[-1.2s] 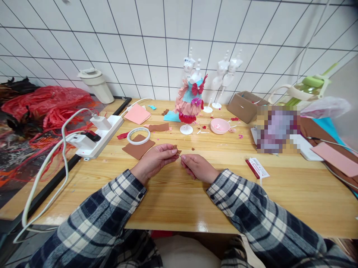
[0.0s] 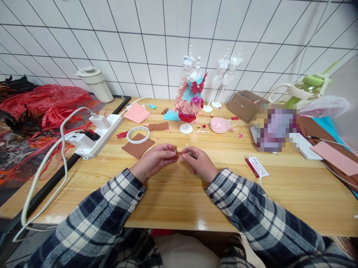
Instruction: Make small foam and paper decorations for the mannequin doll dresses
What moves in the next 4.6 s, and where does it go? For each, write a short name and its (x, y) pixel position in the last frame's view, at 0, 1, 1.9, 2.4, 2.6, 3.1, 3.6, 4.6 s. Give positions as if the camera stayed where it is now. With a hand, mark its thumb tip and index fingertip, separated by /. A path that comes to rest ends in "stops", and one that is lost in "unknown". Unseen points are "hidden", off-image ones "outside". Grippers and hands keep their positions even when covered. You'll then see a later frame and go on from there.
metal tweezers: (191, 152) (192, 149) (184, 159) stops
right hand: (182, 156)/(181, 156) (184, 153)/(184, 155) (182, 153)/(182, 165) stops

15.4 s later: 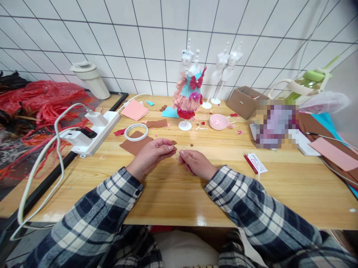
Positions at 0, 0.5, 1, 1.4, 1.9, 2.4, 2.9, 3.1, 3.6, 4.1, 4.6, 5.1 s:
small brown foam piece: (175, 145) (175, 146) (175, 147) (174, 145) (180, 151) (180, 153) (179, 153) (177, 149) (180, 151) (178, 153) (180, 156) (178, 156)
metal tweezers: (182, 156) (182, 156) (181, 156) (182, 154) (190, 150) (193, 148) (192, 150) (193, 147) (194, 146) (191, 150) (193, 146) (189, 153)
left hand: (173, 148)/(171, 145) (175, 150)/(172, 146) (175, 149)/(172, 146) (174, 148)/(171, 145) (178, 154)/(177, 150) (179, 154)/(178, 146) (181, 154)/(179, 153) (183, 156)/(180, 153) (182, 159)/(177, 158) (182, 159)/(177, 162) (182, 161)/(176, 162) (183, 163)/(179, 164)
right hand: (180, 151)/(182, 163) (180, 150)/(183, 164) (178, 152)/(185, 164) (180, 151)/(184, 163) (182, 157)/(182, 154) (183, 152)/(184, 153) (181, 154)/(183, 154) (181, 152)/(183, 152) (184, 151)/(186, 152) (183, 152)/(183, 154) (184, 150)/(183, 148) (182, 155)/(182, 156)

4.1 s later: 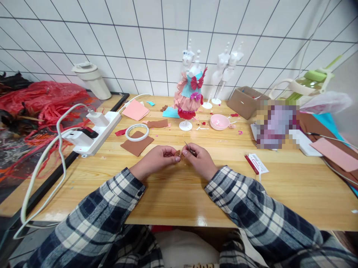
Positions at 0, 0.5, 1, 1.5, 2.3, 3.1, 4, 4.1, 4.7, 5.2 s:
small brown foam piece: (179, 153) (181, 156) (179, 156) (179, 155) (179, 155) (173, 143) (175, 144) stops
metal tweezers: (191, 150) (193, 146) (190, 153) (189, 153) (189, 153) (181, 154) stops
left hand: (183, 160)/(177, 162) (183, 161)/(177, 162) (184, 163)/(179, 165) (183, 160)/(180, 159) (180, 159)/(178, 149) (171, 145)/(164, 141) (173, 147)/(165, 145) stops
right hand: (183, 152)/(184, 155) (185, 150)/(184, 149) (182, 156)/(183, 156) (181, 155)/(180, 154) (179, 161)/(180, 149) (183, 150)/(181, 159) (182, 151)/(180, 161) stops

